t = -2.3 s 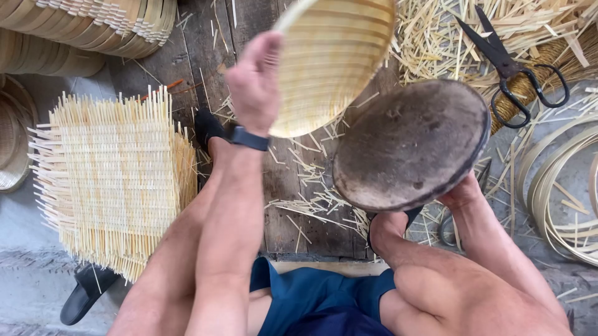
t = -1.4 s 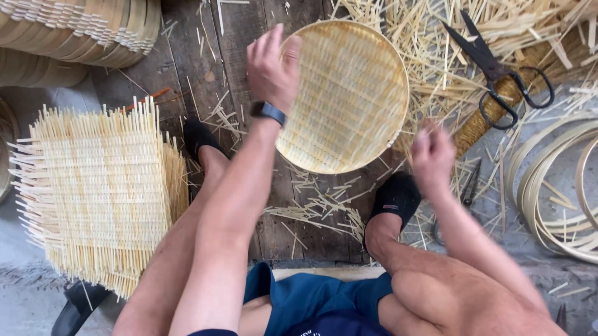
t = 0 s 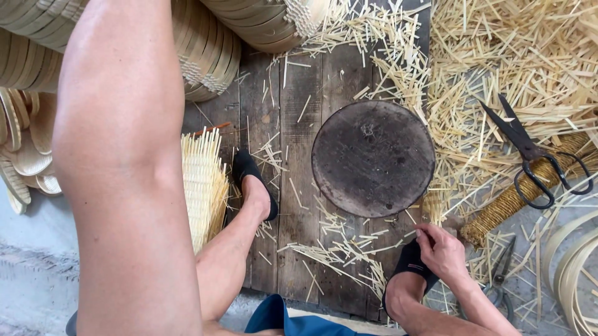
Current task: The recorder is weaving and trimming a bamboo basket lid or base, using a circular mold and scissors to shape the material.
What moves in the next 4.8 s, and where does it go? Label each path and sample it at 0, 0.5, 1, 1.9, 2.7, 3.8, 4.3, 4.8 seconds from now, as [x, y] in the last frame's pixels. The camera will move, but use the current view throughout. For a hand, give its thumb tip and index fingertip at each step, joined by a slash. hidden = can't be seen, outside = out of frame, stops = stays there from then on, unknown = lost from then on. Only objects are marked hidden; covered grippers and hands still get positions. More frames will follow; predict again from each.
woven bamboo mat: [196, 191] [196, 191] [196, 191] [246, 153] [347, 145] [359, 144] [318, 165] [318, 165]
right hand: [418, 233]/[416, 225] [417, 230]/[416, 223] [419, 213]/[420, 206] [425, 172]/[404, 176] [407, 156]/[415, 148] [462, 150]/[486, 135] outside/[461, 329] unknown

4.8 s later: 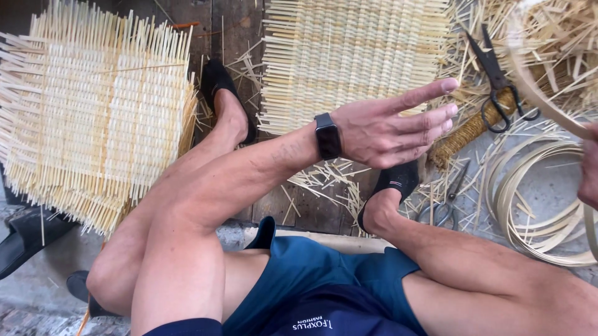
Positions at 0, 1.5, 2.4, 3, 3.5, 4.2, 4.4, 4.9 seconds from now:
bamboo rim hoop: hidden [392, 20] [480, 142] [493, 31] [405, 59] [388, 62] [389, 66] [354, 53]
left hand: [413, 137]/[439, 128] [477, 72]/[483, 48] [411, 15]/[402, 75] [418, 42]/[410, 65] outside/[329, 15] [286, 24]/[300, 50] [287, 25]/[292, 52] [274, 46]/[277, 41]

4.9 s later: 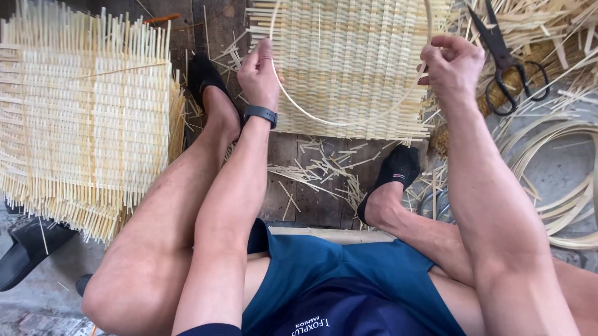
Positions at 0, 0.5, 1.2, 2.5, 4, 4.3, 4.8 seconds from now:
woven bamboo mat: [348, 58] [348, 58] [348, 58] [356, 32] [353, 44] [354, 50] [346, 54]
bamboo rim hoop: [350, 47] [353, 59] [352, 62] [363, 19] [360, 37] [359, 45] [350, 52]
left hand: [265, 44]/[268, 38] [279, 65]/[275, 50] [280, 68]/[273, 59] unknown
right hand: [427, 52]/[431, 43] [417, 63]/[419, 58] [416, 67]/[418, 66] [357, 45]/[361, 21] [401, 10]/[393, 48] [403, 7]/[401, 37] outside/[315, 12]

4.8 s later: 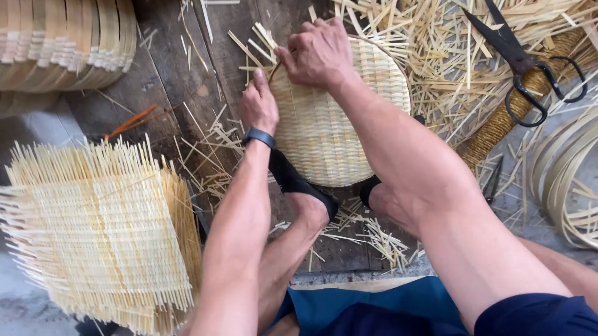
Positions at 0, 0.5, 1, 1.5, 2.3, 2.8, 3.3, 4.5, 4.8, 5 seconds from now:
dark round wooden mold: hidden hidden hidden hidden [353, 128] [347, 141] [342, 140] [346, 143] stops
woven bamboo mat: [335, 112] [317, 129] [317, 129] [354, 163] [362, 143] [353, 148] [349, 149] [349, 156] [352, 154] [356, 155]
bamboo rim hoop: [336, 112] [317, 129] [317, 129] [352, 163] [362, 138] [353, 148] [349, 149] [349, 156] [352, 154] [356, 155]
large black scissors: [521, 63] [521, 63] [521, 63] [521, 63] [521, 63] [500, 86] [506, 137] [451, 149] [434, 116] [425, 100]
left hand: [257, 74]/[271, 93] [212, 87]/[223, 81] [394, 278]/[396, 259] [351, 158]/[343, 152] [254, 120]/[277, 115] [372, 111]/[308, 124] [371, 143]/[311, 115] [376, 149]/[315, 112] [375, 153]/[318, 113] [376, 155]/[321, 112]
right hand: [279, 52]/[302, 61] [475, 32]/[484, 35] [446, 123]/[452, 113] [417, 127]/[431, 118] [458, 113]/[427, 112] [506, 123]/[535, 93] [478, 153]/[473, 159] [438, 156]/[473, 150] [444, 124]/[464, 127] [430, 111]/[462, 94]

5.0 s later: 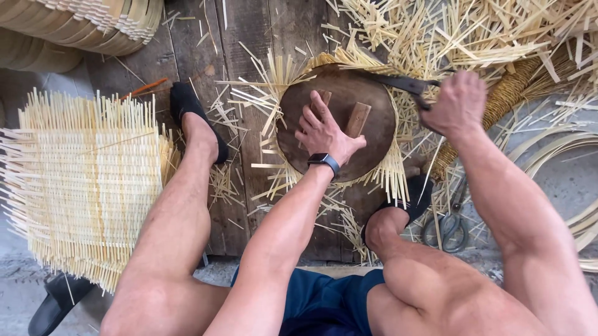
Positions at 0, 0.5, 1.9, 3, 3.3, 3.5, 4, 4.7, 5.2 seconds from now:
woven bamboo mat: [335, 123] [347, 120] [354, 115] [349, 125] [340, 121] stops
bamboo rim hoop: [335, 123] [345, 120] [350, 117] [344, 125] [335, 122] [337, 120] [339, 121] stops
large black scissors: [414, 87] [423, 83] [427, 86] [403, 79] [419, 89] [398, 78] [412, 84] [427, 96] [423, 96]
left hand: [362, 137]/[311, 88] [355, 153]/[338, 81] [378, 150]/[339, 86] [333, 173]/[369, 114] [372, 148]/[336, 97] [359, 148]/[335, 97] [344, 160]/[347, 110] [330, 156]/[357, 127] [327, 162]/[353, 148]
right hand: [420, 102]/[451, 86] [432, 104]/[454, 91] [427, 107]/[459, 93] [417, 97]/[437, 81] [426, 105]/[451, 90] [422, 94]/[437, 83] [421, 100]/[443, 93] [438, 105]/[463, 100] [431, 106]/[453, 101]

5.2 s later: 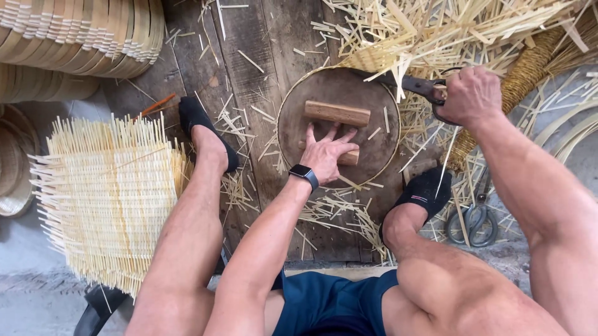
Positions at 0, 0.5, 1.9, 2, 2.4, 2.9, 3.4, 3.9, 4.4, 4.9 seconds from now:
dark round wooden mold: [338, 127] [338, 128] [329, 131] [331, 133] [335, 134] [333, 136] [336, 131] [339, 130] [332, 120] [368, 101]
woven bamboo mat: [338, 127] hidden hidden hidden hidden hidden hidden hidden hidden [363, 78]
bamboo rim hoop: [338, 127] [338, 128] [329, 131] [331, 133] [335, 134] [333, 136] [336, 131] [339, 130] [332, 120] [362, 84]
large black scissors: [425, 88] [427, 84] [502, 90] [503, 93] [495, 90] stops
left hand: [332, 165]/[357, 148] [322, 170]/[346, 158] [351, 139]/[329, 102] [338, 104]/[328, 87] [370, 79]/[360, 74] [356, 78]/[347, 71] [285, 113]/[282, 111] [309, 172]/[315, 172] [303, 163]/[297, 154] [351, 129]/[331, 83]
right hand: [438, 97]/[461, 89] [437, 95]/[464, 85] [495, 115]/[549, 104] [499, 125]/[555, 96] [393, 132]/[399, 127] [390, 134]/[397, 135] [385, 154]/[392, 165] [387, 157]/[390, 154] [387, 140]/[400, 133] [357, 115]/[351, 101]

